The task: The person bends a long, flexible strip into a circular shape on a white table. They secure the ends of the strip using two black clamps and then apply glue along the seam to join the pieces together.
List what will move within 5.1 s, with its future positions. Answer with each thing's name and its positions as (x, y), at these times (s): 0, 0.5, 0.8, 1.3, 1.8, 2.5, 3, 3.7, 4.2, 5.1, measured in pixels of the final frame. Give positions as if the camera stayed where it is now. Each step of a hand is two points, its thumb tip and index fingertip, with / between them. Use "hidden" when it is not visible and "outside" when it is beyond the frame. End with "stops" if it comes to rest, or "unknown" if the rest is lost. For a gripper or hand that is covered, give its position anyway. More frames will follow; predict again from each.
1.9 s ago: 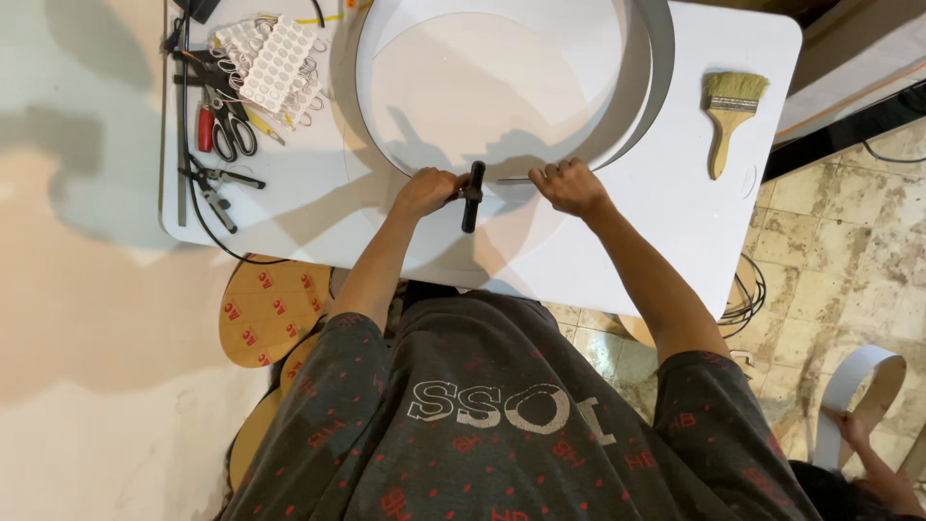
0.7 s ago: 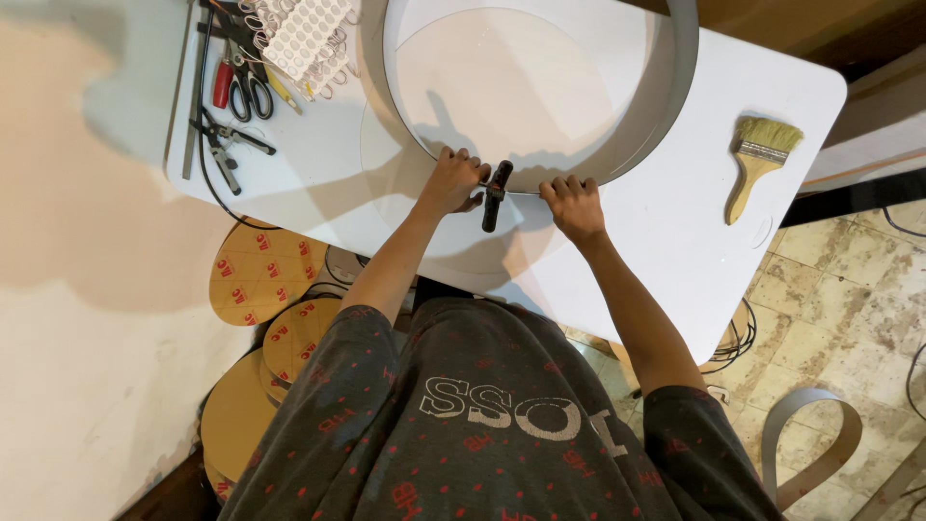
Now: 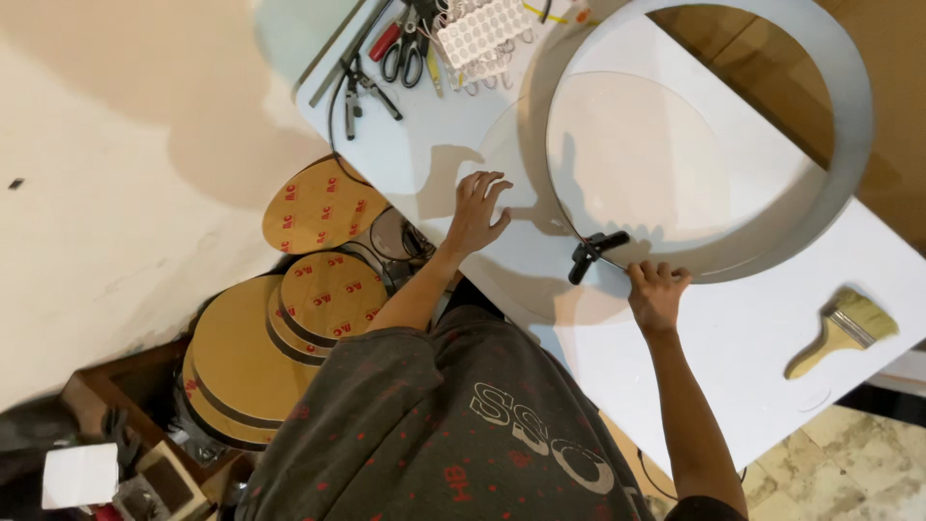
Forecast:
grey flexible strip bent into a ring: (822, 214) (805, 223) (813, 211) (813, 195) (798, 226) (771, 242) (776, 246) (781, 247) (787, 246) (793, 229)
black spring clamp: (424, 12) (424, 12) (424, 12) (420, 17) (374, 117) (660, 171) (642, 222) stops
left hand: (506, 210)/(510, 185) (407, 98)/(399, 93) (427, 25)/(422, 20) (431, 55)/(425, 57) (377, 148)/(365, 141) (630, 171)/(634, 169) (611, 191)/(613, 190) (572, 281)/(551, 276) (567, 262)/(560, 251) (574, 259)/(562, 253)
right hand: (636, 268)/(632, 274) (651, 274)/(645, 280) (647, 275)/(646, 281) (647, 271)/(641, 280) (642, 264)/(635, 269) (625, 275)/(619, 279) (619, 283)/(613, 287) (588, 274)/(591, 280) stops

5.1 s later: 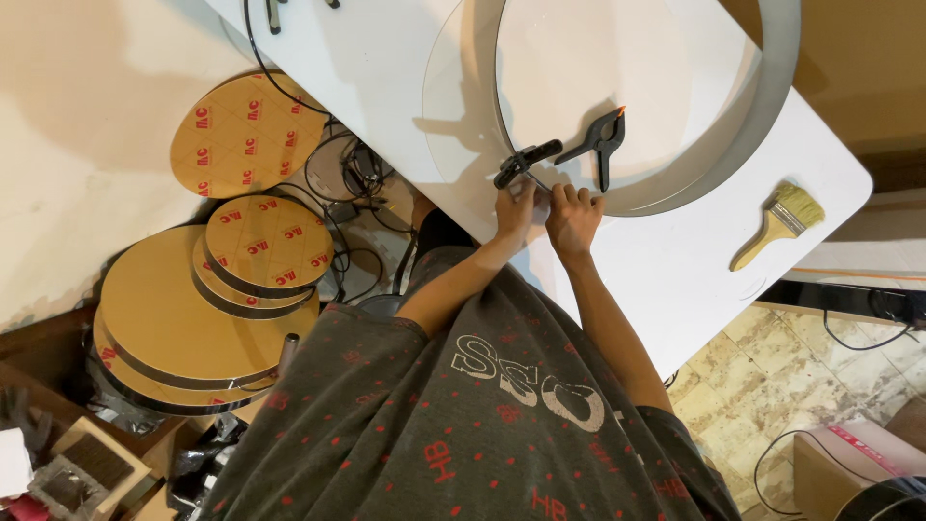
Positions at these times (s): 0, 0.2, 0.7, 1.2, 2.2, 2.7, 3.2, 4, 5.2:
grey flexible strip bent into a ring: (745, 130) (746, 127) (740, 130) (700, 174) (664, 191) (665, 194) (658, 199) (659, 197) (687, 196)
black spring clamp: (521, 162) (521, 162) (521, 162) (521, 162) (512, 139) (512, 128) (517, 125) (507, 139) (507, 139)
left hand: (536, 179)/(521, 175) (545, 183)/(537, 190) (522, 218)/(516, 218) (479, 170)/(520, 137) (501, 165)/(530, 137) (494, 167)/(538, 118) (485, 157)/(537, 97) (504, 127)/(496, 122) (526, 172)/(520, 183)

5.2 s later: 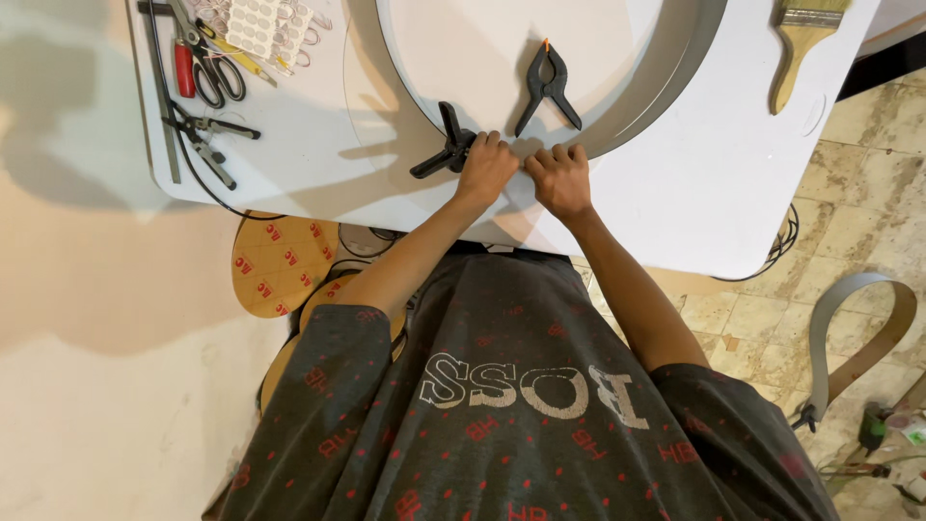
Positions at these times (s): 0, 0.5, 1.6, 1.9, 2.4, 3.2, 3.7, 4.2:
grey flexible strip bent into a ring: (677, 69) (687, 64) (690, 47) (682, 61) (683, 60) (661, 81) (680, 56) (676, 65)
black spring clamp: (546, 80) (546, 80) (611, 88) (575, 166) (560, 184) (656, 183) (640, 190) (652, 189)
right hand: (529, 160)/(533, 168) (527, 165)/(537, 164) (594, 106)/(598, 117) (578, 218)/(611, 165) (591, 225)/(594, 190) (629, 219)/(684, 175) (602, 225)/(610, 141) (601, 245)/(602, 165)

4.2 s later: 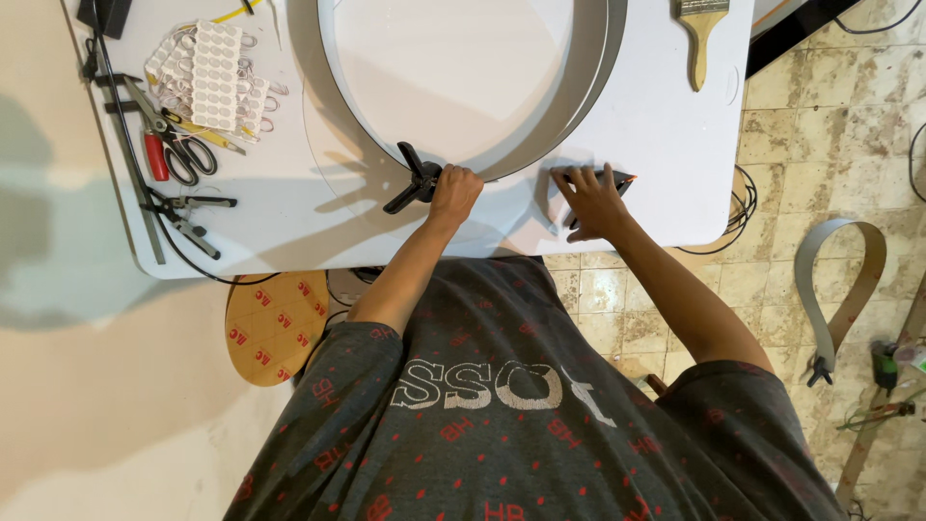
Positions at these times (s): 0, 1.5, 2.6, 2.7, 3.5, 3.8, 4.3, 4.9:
grey flexible strip bent into a ring: (587, 80) (579, 77) (576, 59) (574, 60) (549, 67) (528, 98) (550, 100) (548, 112)
black spring clamp: (421, 179) (421, 179) (421, 179) (421, 179) (421, 179) (421, 179) (417, 190) (447, 168)
black spring clamp: (602, 185) (529, 200) (471, 189) (471, 190) (439, 179) stops
left hand: (462, 179)/(465, 195) (455, 184)/(462, 196) (463, 176)/(461, 193) (459, 176)/(462, 192) (385, 235)/(388, 227) (393, 198)/(393, 157) (422, 172)/(416, 172) (420, 176)/(414, 174)
right hand: (571, 245)/(554, 174) (516, 232)/(547, 165) (484, 237)/(472, 155) (485, 236)/(471, 154) (515, 208)/(538, 135) (388, 204)/(383, 170) (393, 220)/(415, 177) (407, 214)/(425, 166)

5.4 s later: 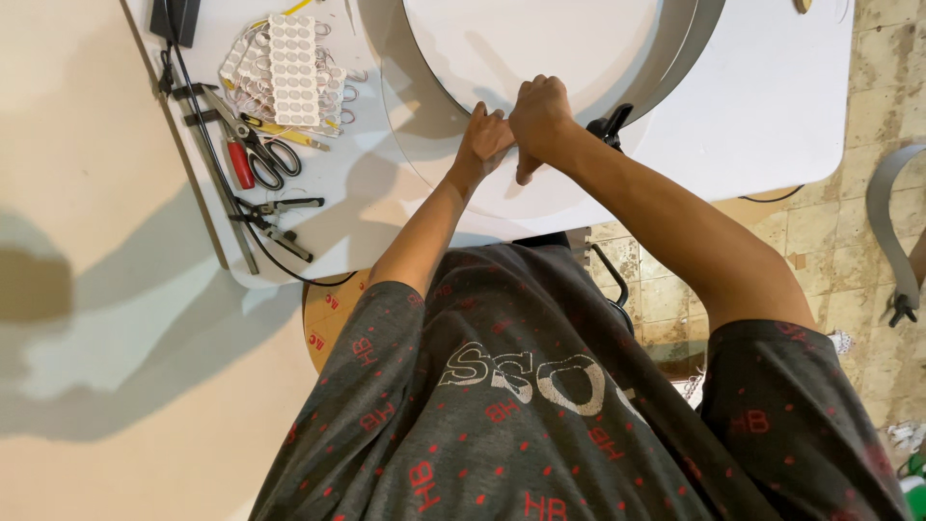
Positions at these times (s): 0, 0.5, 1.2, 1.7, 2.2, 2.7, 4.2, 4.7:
grey flexible strip bent into a ring: (680, 51) (683, 49) (682, 47) (681, 46) (683, 52) (693, 56) (706, 49) (691, 57)
left hand: (494, 135)/(505, 145) (501, 139)/(504, 148) (499, 148)/(509, 149) (503, 148)/(509, 146) (516, 152)/(510, 145) (514, 162)/(514, 142) (511, 171)/(505, 146) (498, 150)/(505, 140)
right hand: (517, 185)/(534, 125) (553, 191)/(552, 129) (549, 208)/(550, 148) (546, 209)/(549, 148) (535, 216)/(533, 147) (685, 121)/(680, 101) (609, 157)/(602, 124) (656, 145)/(664, 98)

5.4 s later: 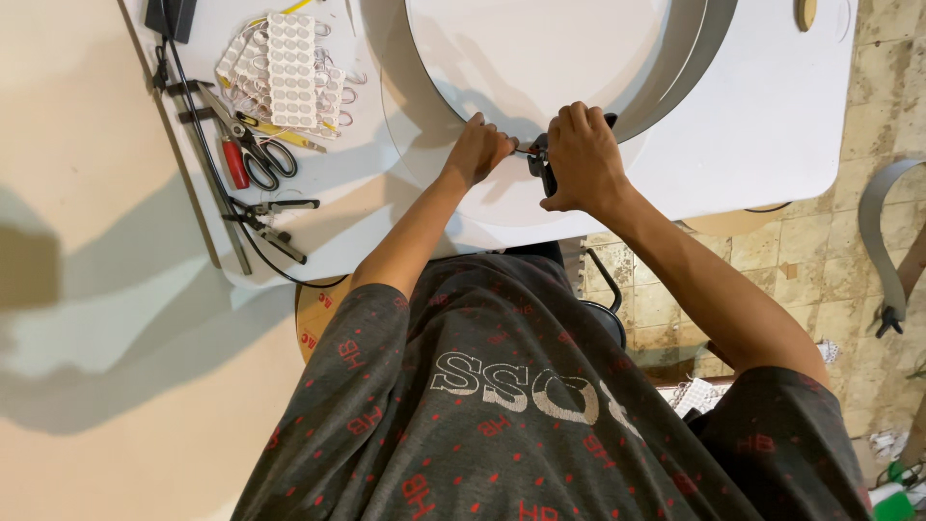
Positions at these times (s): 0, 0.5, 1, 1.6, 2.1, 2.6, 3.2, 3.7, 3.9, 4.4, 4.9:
left hand: (486, 152)/(501, 150) (488, 148)/(499, 149) (499, 150)/(500, 152) (519, 150)/(500, 156) (496, 162)/(495, 154) (504, 156)/(501, 143) (506, 155)/(500, 145) (516, 157)/(513, 150) stops
right hand: (544, 205)/(561, 130) (540, 202)/(553, 136) (517, 203)/(538, 129) (642, 126)/(633, 92) (661, 122)/(649, 105) (650, 114)/(672, 112) (637, 133)/(646, 129) (635, 133)/(636, 136) (631, 162)/(642, 129) (594, 155)/(601, 156) (599, 167)/(604, 149)

